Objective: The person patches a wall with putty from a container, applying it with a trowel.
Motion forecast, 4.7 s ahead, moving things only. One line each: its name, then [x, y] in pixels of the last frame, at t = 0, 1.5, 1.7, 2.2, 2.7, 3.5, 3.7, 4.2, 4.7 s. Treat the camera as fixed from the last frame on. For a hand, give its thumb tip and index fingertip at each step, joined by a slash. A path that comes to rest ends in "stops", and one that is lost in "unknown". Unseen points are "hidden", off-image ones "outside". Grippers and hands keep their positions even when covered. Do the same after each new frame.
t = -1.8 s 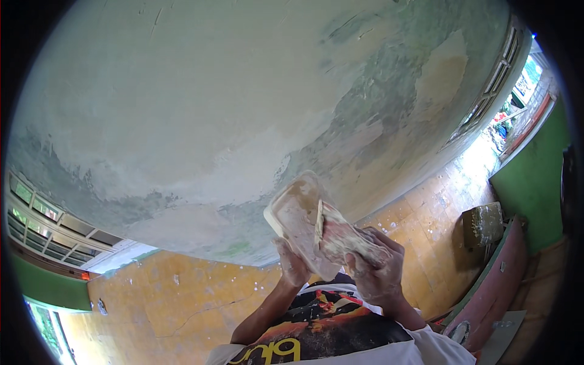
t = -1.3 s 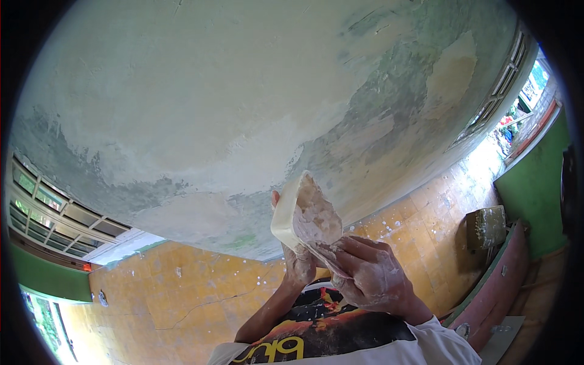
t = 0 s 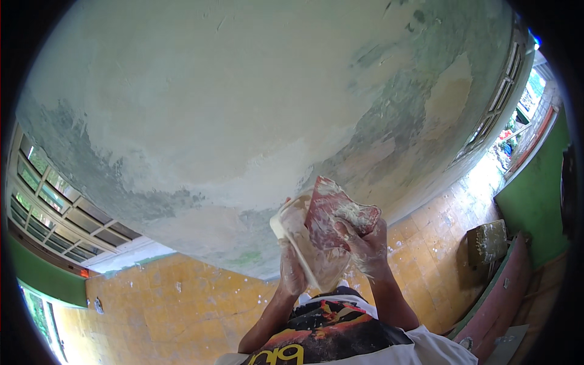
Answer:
clear plastic putty container: [308, 246] hidden hidden [320, 241] [324, 243] [280, 244] [275, 245] [270, 238] [270, 239]
red putty trowel: [336, 215] [371, 40] outside [422, 2] [361, 23] [320, 226] [317, 225] [305, 219] [287, 231]
right hand: [339, 224]/[337, 216] [400, 60]/[397, 51] [444, 8]/outside [421, 21]/[421, 0] [367, 53]/[381, 60] [328, 235]/[328, 222] [323, 234]/[322, 223] [313, 227]/[310, 209] [300, 239]/[299, 225]

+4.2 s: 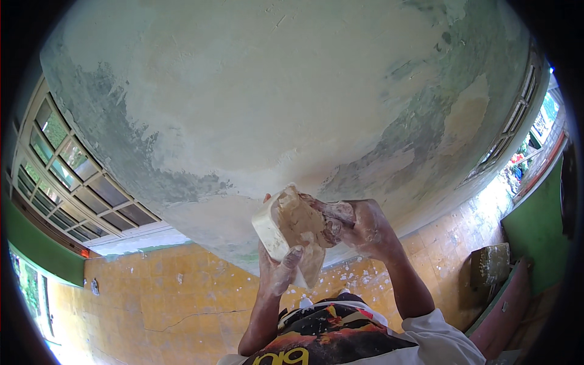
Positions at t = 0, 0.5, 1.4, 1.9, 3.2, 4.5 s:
clear plastic putty container: [290, 232] [291, 233] [305, 247] [308, 247] [339, 260] [325, 274]
red putty trowel: [326, 217] [306, 228] [315, 239] [476, 70] [421, 40] [405, 48]
left hand: [303, 249]/[270, 209] [309, 255]/[265, 208] [287, 261]/[293, 238] [272, 264]/[307, 223] [307, 273]/[333, 239] [292, 288]/[322, 253]
right hand: [332, 226]/[331, 208] [318, 237]/[317, 223] [332, 248]/[329, 233] [483, 81]/[481, 68] [423, 69]/[429, 49] [406, 59]/[409, 41]

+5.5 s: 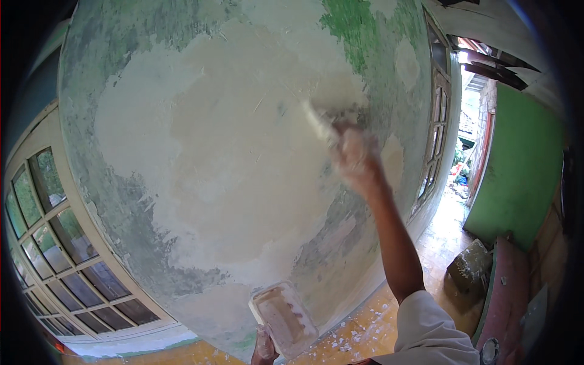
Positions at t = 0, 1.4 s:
red putty trowel: [323, 125] [262, 186]
right hand: [335, 148]/[341, 147] [283, 201]/[278, 184]

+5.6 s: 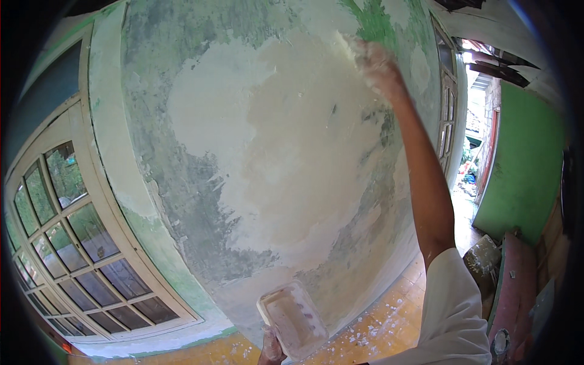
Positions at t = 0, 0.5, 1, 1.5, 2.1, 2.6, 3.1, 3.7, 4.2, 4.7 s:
clear plastic putty container: hidden [302, 331] [318, 349] [310, 358] outside [303, 360] [307, 357] [303, 358] [307, 355] [325, 341]
red putty trowel: [351, 51] [312, 137] [282, 197] [366, 102] [363, 116] [344, 214] [335, 211] [353, 191] [357, 171] [367, 284]
right hand: [360, 61]/[362, 54] [331, 149]/[323, 137] [301, 200]/[286, 189] [367, 110]/[360, 102] [361, 141]/[359, 134] [349, 224]/[337, 215] [338, 225]/[334, 216] [354, 206]/[354, 197] [359, 188]/[357, 171] [375, 277]/[370, 272]

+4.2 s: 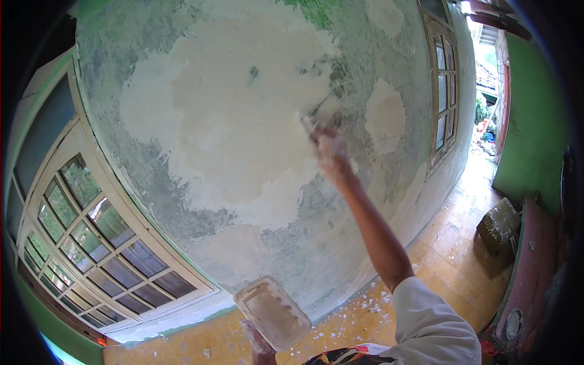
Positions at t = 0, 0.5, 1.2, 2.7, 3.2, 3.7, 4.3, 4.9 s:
clear plastic putty container: [273, 314] [293, 302] [310, 269] [321, 252] [322, 252] [323, 255] [317, 265] [315, 270]
red putty trowel: [310, 126] [338, 244] [344, 122] [333, 136] [328, 100] [346, 92] [329, 82] [318, 94]
left hand: [241, 324]/[263, 300] [263, 308]/[283, 291] [282, 272]/[307, 257] [297, 253]/[319, 242] [298, 255]/[320, 242] [297, 262]/[320, 247] [291, 272]/[312, 254] [290, 279]/[309, 258]
right hand: [317, 143]/[310, 126] [346, 237]/[342, 231] [346, 146]/[349, 129] [333, 152]/[331, 140] [330, 119]/[330, 103] [348, 106]/[347, 102] [339, 102]/[335, 92] [329, 108]/[317, 100]

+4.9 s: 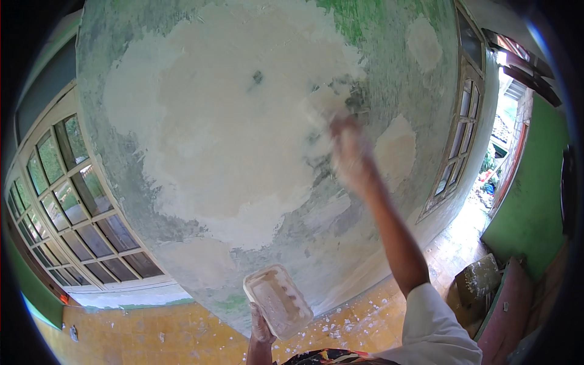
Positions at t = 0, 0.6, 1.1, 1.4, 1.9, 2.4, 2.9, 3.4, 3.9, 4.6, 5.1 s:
clear plastic putty container: [278, 301] [273, 325] [253, 350] [231, 351] [198, 343] [185, 334] [187, 323] [192, 320] [187, 320] [189, 319] [195, 322]
red putty trowel: [327, 119] [255, 195] [276, 175] [232, 247] [133, 145] [155, 133] [140, 203] [140, 207] [134, 159] [144, 131] [165, 112]
left hand: [249, 305]/[275, 286] [243, 333]/[272, 309] [223, 359]/[249, 333] [202, 358]/[230, 334] [170, 343]/[201, 326] [159, 331]/[190, 318] [161, 318]/[195, 309] [165, 314]/[197, 307] [161, 314]/[193, 306] [164, 312]/[195, 305] [170, 317]/[203, 309]
right hand: [335, 138]/[324, 125] [275, 199]/[260, 194] [286, 194]/[278, 182] [245, 251]/[235, 243] [147, 159]/[132, 140] [164, 152]/[156, 134] [151, 210]/[141, 191] [151, 209]/[138, 190] [146, 173]/[134, 158] [157, 159]/[146, 146] [167, 138]/[175, 123]

